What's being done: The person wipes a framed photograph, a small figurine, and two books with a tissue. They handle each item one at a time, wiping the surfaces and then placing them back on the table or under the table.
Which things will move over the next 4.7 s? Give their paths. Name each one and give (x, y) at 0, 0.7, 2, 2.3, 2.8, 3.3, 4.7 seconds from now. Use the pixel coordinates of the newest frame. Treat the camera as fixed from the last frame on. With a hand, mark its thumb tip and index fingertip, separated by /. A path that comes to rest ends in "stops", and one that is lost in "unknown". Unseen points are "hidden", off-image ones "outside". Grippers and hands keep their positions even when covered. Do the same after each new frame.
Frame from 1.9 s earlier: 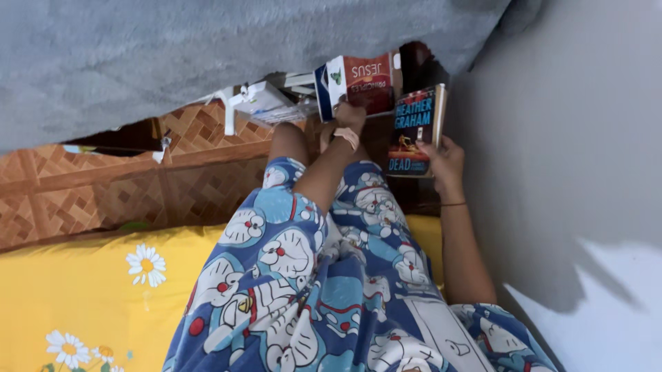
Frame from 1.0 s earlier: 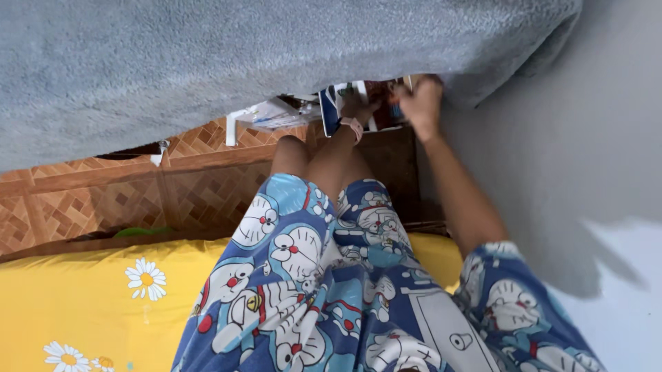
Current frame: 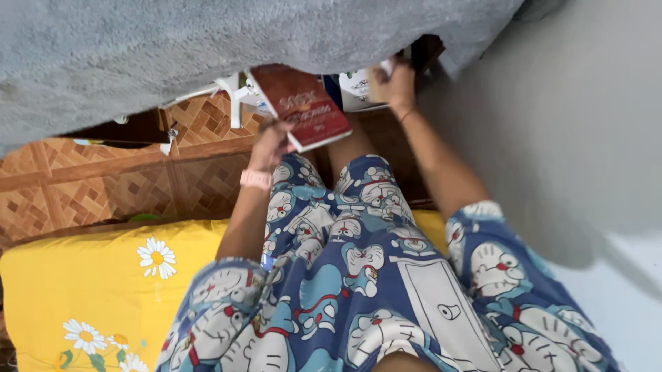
red Relationship Principles of Jesus book: (299, 104) (408, 130) (438, 2) (439, 42) (426, 73) (431, 17) (412, 17)
white tissue: (387, 67) (442, 81) (561, 63) (599, 22) outside outside (476, 40)
left hand: (292, 122)/(293, 115) (376, 169)/(380, 148) (410, 89)/(406, 53) (406, 146)/(416, 127) (384, 45)/(377, 27) (372, 18)/(374, 25) (356, 11)/(373, 7)
right hand: (379, 70)/(384, 60) (433, 123)/(426, 95) (529, 84)/(552, 55) (539, 28)/(550, 9) outside (484, 4)/outside (488, 23)/(474, 9)

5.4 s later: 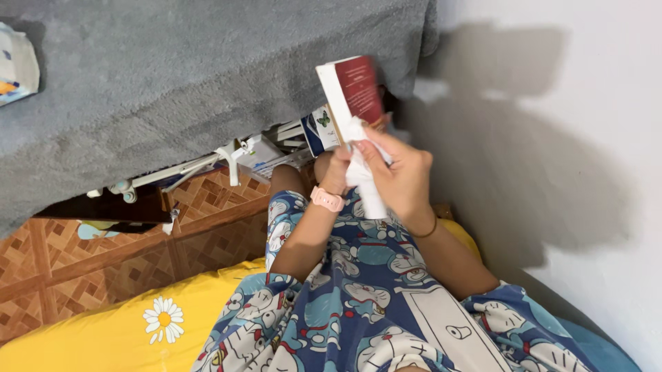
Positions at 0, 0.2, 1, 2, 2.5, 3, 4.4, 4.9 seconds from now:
red Relationship Principles of Jesus book: (357, 119) (366, 125) (350, 133) (369, 130) (411, 149) (385, 142) (359, 126) (355, 126)
white tissue: (361, 160) (346, 154) (386, 75) (370, 62) (452, 101) (448, 82) (401, 94) (405, 105)
left hand: (346, 142)/(378, 114) (316, 131)/(361, 112) (311, 129)/(345, 106) (330, 135)/(365, 120) (387, 142)/(419, 143) (347, 136)/(378, 121) (324, 129)/(346, 121) (340, 145)/(340, 122)
right hand: (364, 143)/(365, 123) (353, 142)/(346, 126) (392, 96)/(385, 72) (370, 92)/(364, 68) (454, 103)/(450, 92) (442, 96)/(440, 89) (395, 70)/(384, 66) (397, 83)/(381, 95)

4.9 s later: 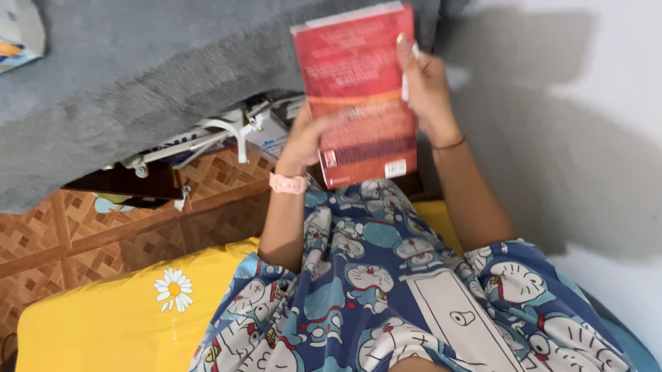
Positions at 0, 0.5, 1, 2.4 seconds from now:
red Relationship Principles of Jesus book: (357, 96) (320, 127) (349, 138) (403, 127)
white tissue: (410, 72) (382, 159) (389, 162) (458, 265)
left hand: (341, 116)/(342, 92) (317, 138)/(312, 123) (339, 137)/(341, 133) (409, 162)/(390, 150)
right hand: (401, 48)/(385, 63) (365, 158)/(376, 168) (377, 167)/(392, 170) (461, 257)/(455, 261)

